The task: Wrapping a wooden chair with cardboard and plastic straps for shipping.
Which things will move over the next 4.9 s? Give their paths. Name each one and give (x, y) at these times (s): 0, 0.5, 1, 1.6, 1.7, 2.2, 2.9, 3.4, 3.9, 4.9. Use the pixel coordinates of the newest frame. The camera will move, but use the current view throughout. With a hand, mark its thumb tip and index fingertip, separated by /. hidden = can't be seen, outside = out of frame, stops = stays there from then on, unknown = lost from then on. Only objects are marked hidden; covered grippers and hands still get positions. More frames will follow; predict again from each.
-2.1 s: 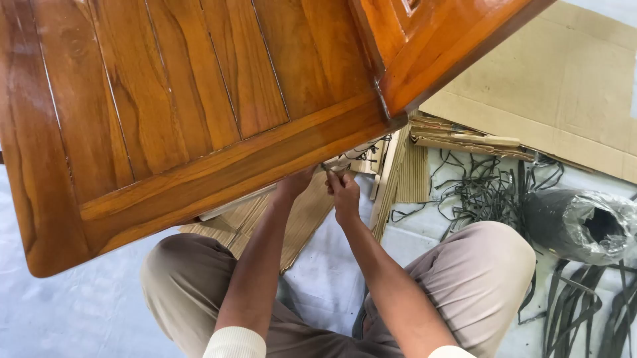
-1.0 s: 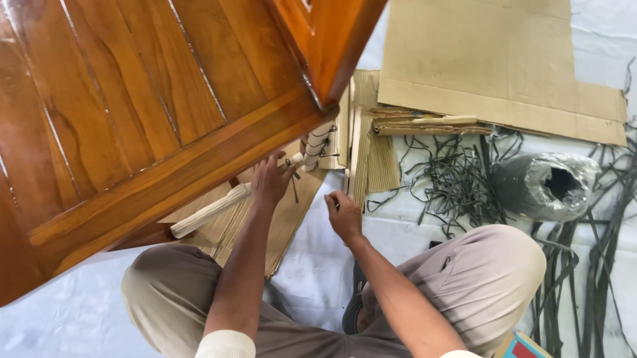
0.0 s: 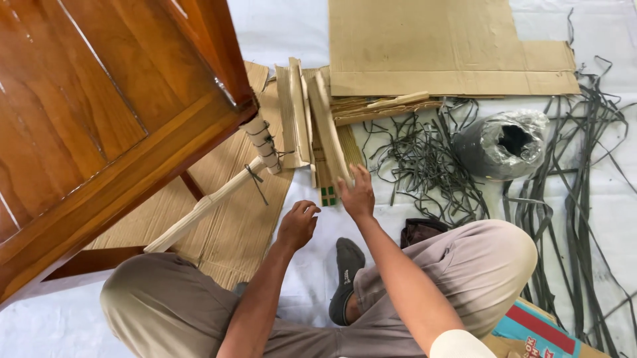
short black plastic strap: hidden hidden hidden hidden hidden (364, 169) (331, 180) (337, 203) (335, 217) (309, 197)
curly black plastic strap: (353, 185) (353, 185) (353, 185) (353, 185) (353, 185) (353, 185) (353, 185) (353, 185) (361, 173) (346, 208)
left hand: (315, 219)/(318, 213) (319, 219)/(321, 215) (317, 216)/(319, 212) (318, 215)/(319, 208) (319, 215)/(320, 209) (319, 213)/(321, 206) (310, 193)/(310, 194) (318, 225)/(322, 224) (318, 218)/(321, 208) (308, 189)/(311, 188)
right hand: (340, 179)/(352, 164) (378, 183)/(391, 170) (381, 177)/(389, 168) (363, 185)/(369, 174) (366, 188)/(371, 176) (360, 186)/(360, 177) (312, 212)/(310, 202) (351, 188)/(351, 183) (357, 192)/(357, 175) (310, 200)/(312, 197)

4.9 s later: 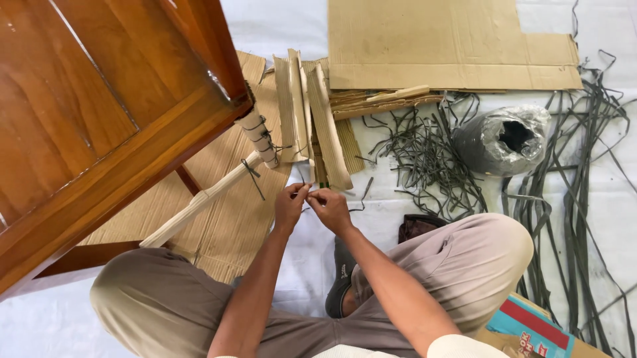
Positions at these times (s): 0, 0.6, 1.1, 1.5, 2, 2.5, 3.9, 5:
short black plastic strap: (308, 194) (283, 207) (249, 200) (256, 205) (239, 220) (224, 232) (212, 190) (219, 197)
left hand: (306, 186)/(310, 185) (271, 192)/(271, 191) (241, 197)/(241, 198) (185, 184)/(181, 182) (203, 191)/(203, 194) (204, 185)/(199, 183) (204, 189)/(200, 182) (208, 189)/(207, 183)
right hand: (308, 197)/(310, 194) (289, 221)/(292, 210) (256, 202)/(261, 207) (266, 208)/(267, 213) (222, 197)/(222, 198) (219, 197)/(213, 195) (223, 157)/(214, 167) (216, 208)/(221, 210)

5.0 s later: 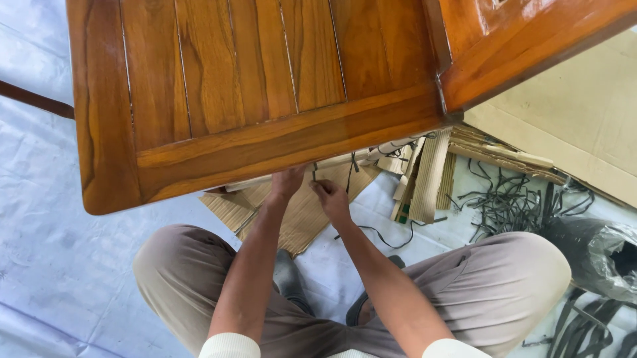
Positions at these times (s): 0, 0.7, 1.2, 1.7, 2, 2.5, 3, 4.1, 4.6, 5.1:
left hand: (306, 161)/(307, 156) (320, 167)/(318, 158) (317, 166)/(319, 157) (318, 164)/(317, 158) (320, 166)/(319, 158) (320, 167)/(319, 159) (317, 162)/(313, 155) (306, 159)/(305, 155) stops
right hand: (312, 184)/(312, 187) (318, 175)/(322, 166) (323, 161)/(321, 171) (326, 176)/(321, 174) (323, 174)/(323, 173) (323, 161)/(326, 154) (324, 164)/(326, 161) (325, 166)/(324, 173) (329, 171)/(324, 175) (319, 170)/(315, 165)

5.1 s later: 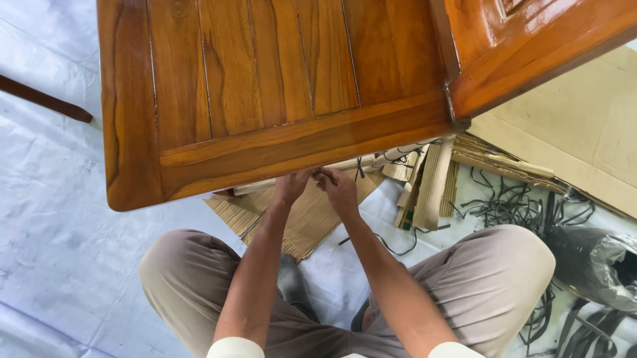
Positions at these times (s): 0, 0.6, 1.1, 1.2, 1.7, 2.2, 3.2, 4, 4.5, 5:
left hand: (311, 167)/(310, 163) (317, 169)/(314, 161) (317, 166)/(313, 162) (317, 167)/(314, 162) (315, 165)/(312, 160) (320, 167)/(315, 163) (312, 160)/(307, 156) (372, 176)/(371, 171) (422, 220)/(421, 218) (427, 231)/(424, 229)
right hand: (322, 174)/(318, 169) (324, 168)/(327, 168) (324, 167)/(327, 165) (323, 168)/(324, 166) (322, 169)/(321, 168) (326, 168)/(321, 166) (323, 179)/(322, 181) (361, 200)/(362, 203) (423, 220)/(424, 221) (463, 250)/(474, 248)

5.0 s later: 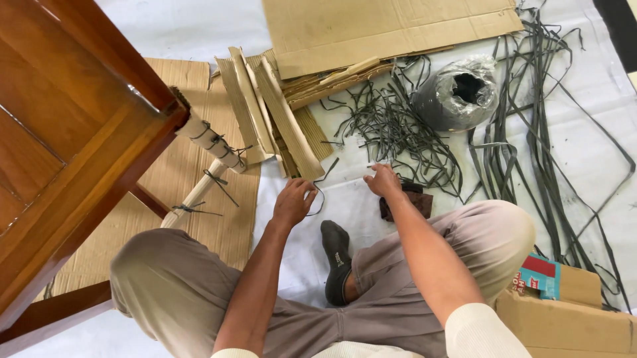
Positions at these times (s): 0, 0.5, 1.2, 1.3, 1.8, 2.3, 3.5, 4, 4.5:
varnished wooden chair: (60, 139) (60, 139) (60, 139) (60, 139) (60, 139) (60, 139) (60, 139) (45, 163) (47, 157)
short black plastic strap: hidden (375, 162) (344, 158) (335, 162) (319, 167) (327, 172) (249, 200) hidden hidden
left hand: (315, 192)/(313, 192) (313, 193)/(311, 192) (315, 189)/(313, 190) (316, 186)/(314, 186) (318, 173)/(315, 171) (319, 172)/(317, 170) (217, 203)/(219, 202) (141, 250)/(122, 245) (152, 248)/(138, 250)
right hand: (366, 177)/(374, 167) (369, 168)/(380, 156) (340, 168)/(341, 164) (333, 165)/(340, 160) (322, 175)/(323, 173) (337, 161)/(339, 162) (257, 200)/(259, 203) (161, 159)/(167, 127) (169, 147)/(182, 135)

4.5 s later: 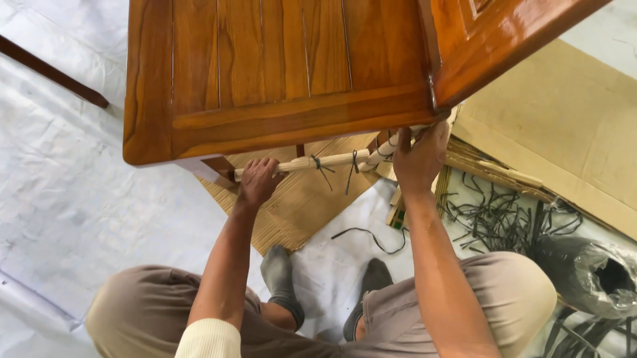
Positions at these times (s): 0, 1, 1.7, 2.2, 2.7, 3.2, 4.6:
varnished wooden chair: (294, 65) (286, 60) (290, 72) (287, 79) stops
short black plastic strap: hidden hidden (367, 164) (303, 187) (294, 185) (306, 198) (294, 170)
left hand: (286, 175)/(276, 168) (287, 171)/(276, 167) (290, 177)/(283, 166) (309, 186)/(314, 186) (306, 186)/(307, 191) (284, 165)/(279, 161) (252, 185)/(242, 171)
right hand: (403, 126)/(423, 125) (401, 103)/(421, 85) (382, 166)/(381, 154) (317, 194)/(312, 192) (314, 194)/(313, 199) (321, 191)/(322, 199) (301, 173)/(297, 177)

